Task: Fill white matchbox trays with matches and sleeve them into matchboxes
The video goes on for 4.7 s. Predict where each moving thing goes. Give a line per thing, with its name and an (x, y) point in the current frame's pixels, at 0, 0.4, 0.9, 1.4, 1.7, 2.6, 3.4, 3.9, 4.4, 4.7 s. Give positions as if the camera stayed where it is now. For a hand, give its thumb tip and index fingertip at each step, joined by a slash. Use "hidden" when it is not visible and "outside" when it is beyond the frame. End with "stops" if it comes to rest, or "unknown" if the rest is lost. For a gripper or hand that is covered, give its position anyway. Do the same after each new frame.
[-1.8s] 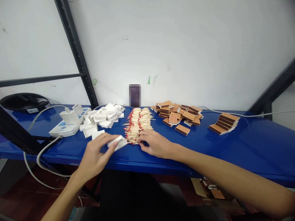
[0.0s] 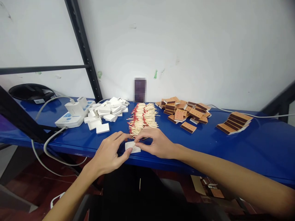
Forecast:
red-tipped match: (140, 184) (140, 184) (139, 188) (147, 208) (133, 146) hidden hidden hidden hidden hidden
left hand: (131, 148)/(132, 140) (129, 143)/(131, 140) (133, 153)/(136, 147) (132, 152)/(139, 145) (133, 153)/(136, 148) (133, 156)/(135, 153) (133, 156)/(122, 155) (133, 156)/(122, 153) stops
right hand: (136, 143)/(136, 145) (141, 204)/(143, 202) (146, 183)/(143, 184) (156, 208)/(156, 203) (138, 146)/(139, 148) (149, 140)/(149, 142) (148, 136)/(148, 138) (149, 137)/(149, 138) (149, 139)/(149, 140) (149, 144)/(150, 145)

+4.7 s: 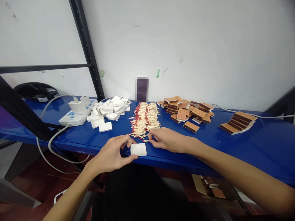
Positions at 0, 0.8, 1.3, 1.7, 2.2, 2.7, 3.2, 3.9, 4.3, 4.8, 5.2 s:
small bunch of matches: (147, 141) (144, 137) (142, 131) (138, 142) (138, 150) (139, 154) stops
left hand: (137, 155)/(127, 150) (137, 156)/(127, 150) (136, 155)/(127, 149) (135, 154)/(127, 148) (135, 153)/(129, 148) (136, 158)/(137, 153) (136, 158)/(137, 157) (136, 158)/(139, 151) stops
right hand: (152, 142)/(152, 143) (143, 139)/(144, 140) (146, 134)/(148, 136) (143, 147)/(145, 147) (141, 150)/(145, 151) (151, 141)/(152, 141) (150, 145)/(148, 148) (149, 138)/(150, 137) (152, 137)/(153, 139) (145, 136)/(143, 137) (148, 137)/(149, 140)

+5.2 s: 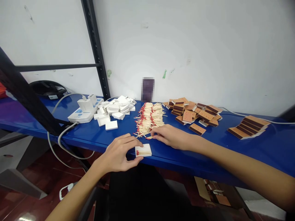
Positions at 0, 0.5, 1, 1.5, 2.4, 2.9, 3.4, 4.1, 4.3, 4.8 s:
small bunch of matches: (151, 138) (158, 141) (149, 142) (143, 148) hidden hidden hidden hidden hidden hidden
left hand: (142, 156)/(143, 149) (141, 156)/(143, 148) (141, 155)/(143, 138) (143, 155)/(142, 147) (143, 155)/(143, 149) unknown
right hand: (153, 137)/(154, 140) (162, 145)/(163, 145) (154, 148)/(156, 147) (148, 152)/(149, 153) (145, 134)/(143, 135) (142, 136)/(142, 136) (140, 137)/(142, 136) (158, 141)/(160, 143) (152, 137)/(154, 139) (150, 134)/(151, 137)

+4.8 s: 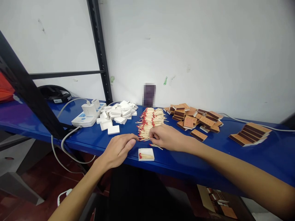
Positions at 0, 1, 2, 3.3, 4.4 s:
small bunch of matches: (156, 146) (155, 144) (158, 148) (158, 144) (168, 147)
left hand: (137, 141)/(140, 141) (142, 152)/(142, 146) (142, 153)/(142, 148) (144, 159)/(142, 150) (145, 161)/(142, 151)
right hand: (152, 139)/(153, 142) (159, 145)/(161, 146) (165, 150)/(163, 151) (163, 149)/(167, 149) (169, 146)/(170, 149)

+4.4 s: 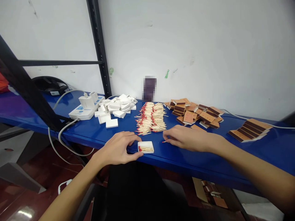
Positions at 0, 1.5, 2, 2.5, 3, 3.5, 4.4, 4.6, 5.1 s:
small bunch of matches: (166, 141) (145, 147) hidden hidden hidden hidden hidden hidden hidden
right hand: (167, 141)/(168, 143) (151, 146)/(154, 147) (150, 138)/(150, 140) (143, 134)/(140, 134) (146, 139)/(145, 140) (154, 139)/(155, 141) (150, 133)/(150, 136) (154, 138)/(154, 139) (149, 142)/(150, 144)

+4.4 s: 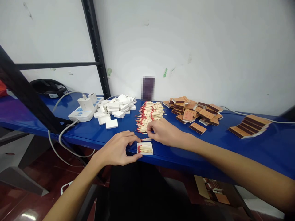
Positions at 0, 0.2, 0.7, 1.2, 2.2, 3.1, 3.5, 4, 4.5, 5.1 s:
left hand: (141, 155)/(140, 145) (141, 156)/(140, 145) (141, 157)/(140, 147) (142, 154)/(139, 145) (143, 151)/(141, 143) (143, 154)/(142, 144) (138, 138)/(137, 130) (137, 140)/(137, 131) (137, 142)/(140, 134) (137, 141)/(140, 134)
right hand: (150, 133)/(150, 136) (155, 137)/(155, 138) (150, 141)/(151, 143) (155, 140)/(155, 142) (153, 141)/(154, 144) (149, 144)/(149, 142) (150, 134)/(150, 137) (149, 133)/(148, 136) (148, 137)/(148, 136) (151, 137)/(152, 139)

